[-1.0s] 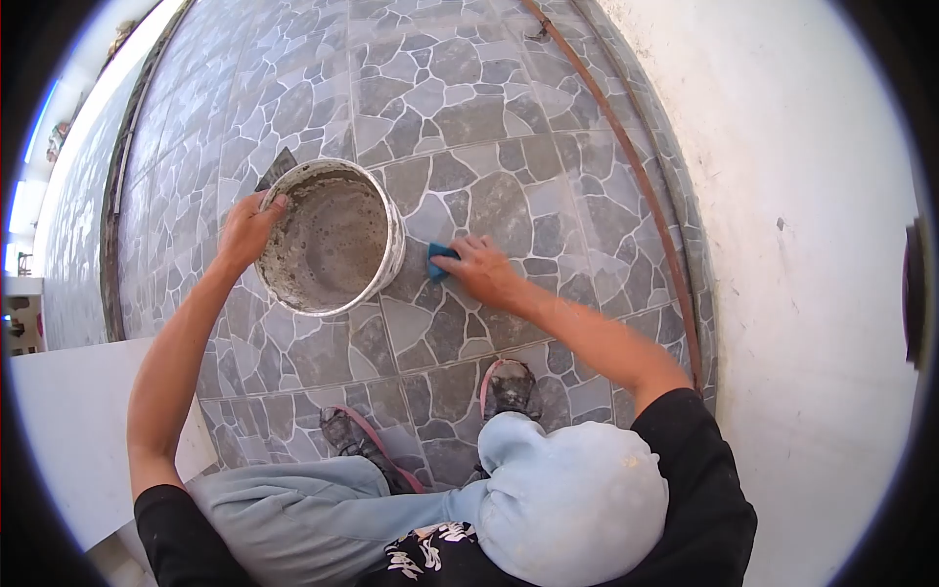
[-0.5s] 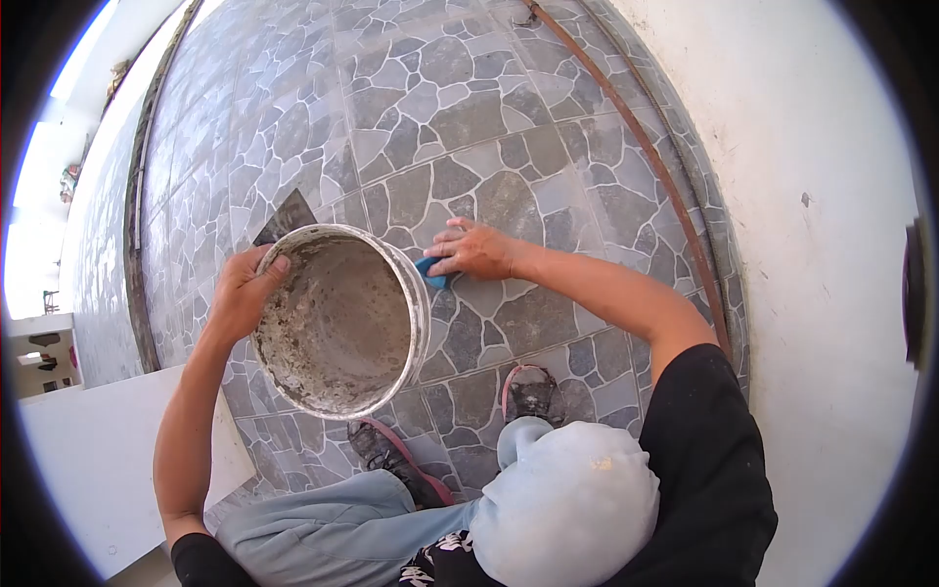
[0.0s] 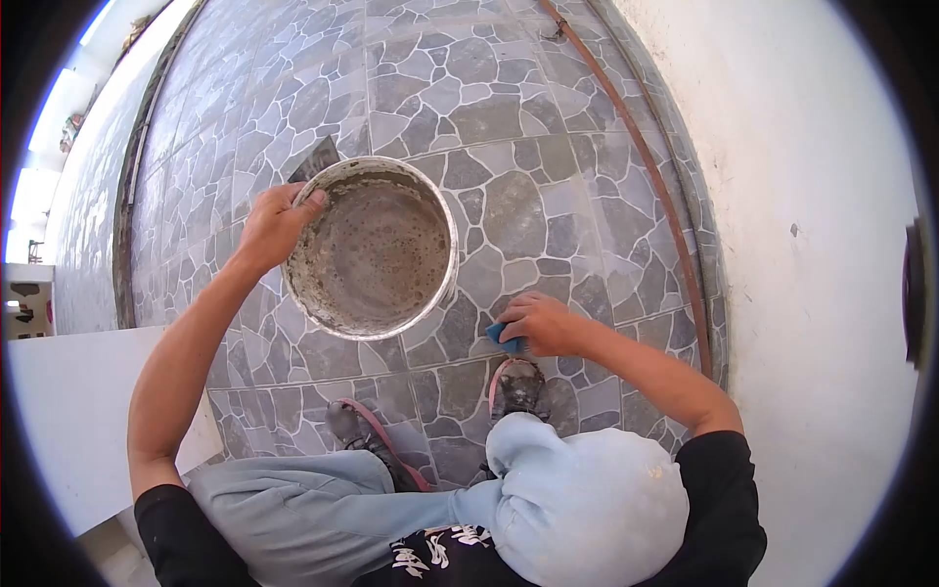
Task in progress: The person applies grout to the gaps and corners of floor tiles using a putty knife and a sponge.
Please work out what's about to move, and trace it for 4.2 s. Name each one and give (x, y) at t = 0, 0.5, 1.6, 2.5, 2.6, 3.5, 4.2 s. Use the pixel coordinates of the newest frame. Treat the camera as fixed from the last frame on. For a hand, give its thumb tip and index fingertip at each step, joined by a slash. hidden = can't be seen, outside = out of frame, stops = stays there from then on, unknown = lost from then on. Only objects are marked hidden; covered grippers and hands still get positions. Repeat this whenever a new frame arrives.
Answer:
white grout bucket: (370, 247) (437, 221) (434, 222) stops
blue sponge: (506, 338) (427, 242) (429, 196) (626, 236) (628, 295) (575, 184) (554, 119)
metal putty knife: (314, 163) hidden hidden (393, 145) stops
left hand: (321, 193)/(317, 201) (399, 174)/(390, 180) (396, 176)/(387, 184) (401, 169)/(393, 176) stops
right hand: (527, 337)/(504, 332) (433, 252)/(416, 213) (429, 211)/(419, 196) (629, 242)/(634, 210) (631, 300)/(642, 265) (585, 189)/(578, 176) (563, 127)/(566, 117)

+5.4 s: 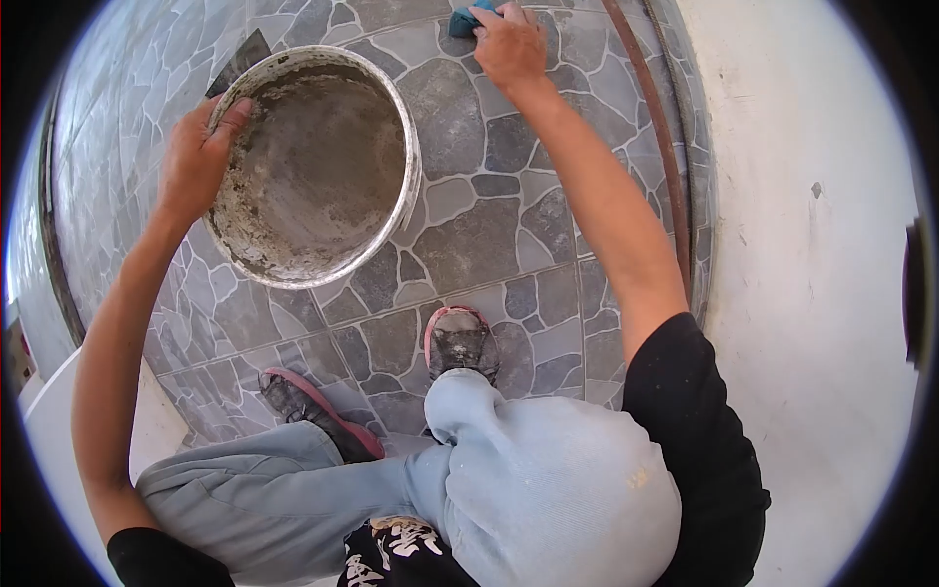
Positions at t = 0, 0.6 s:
blue sponge: (467, 21) (485, 94)
right hand: (482, 42)/(470, 26) (510, 120)/(497, 101)

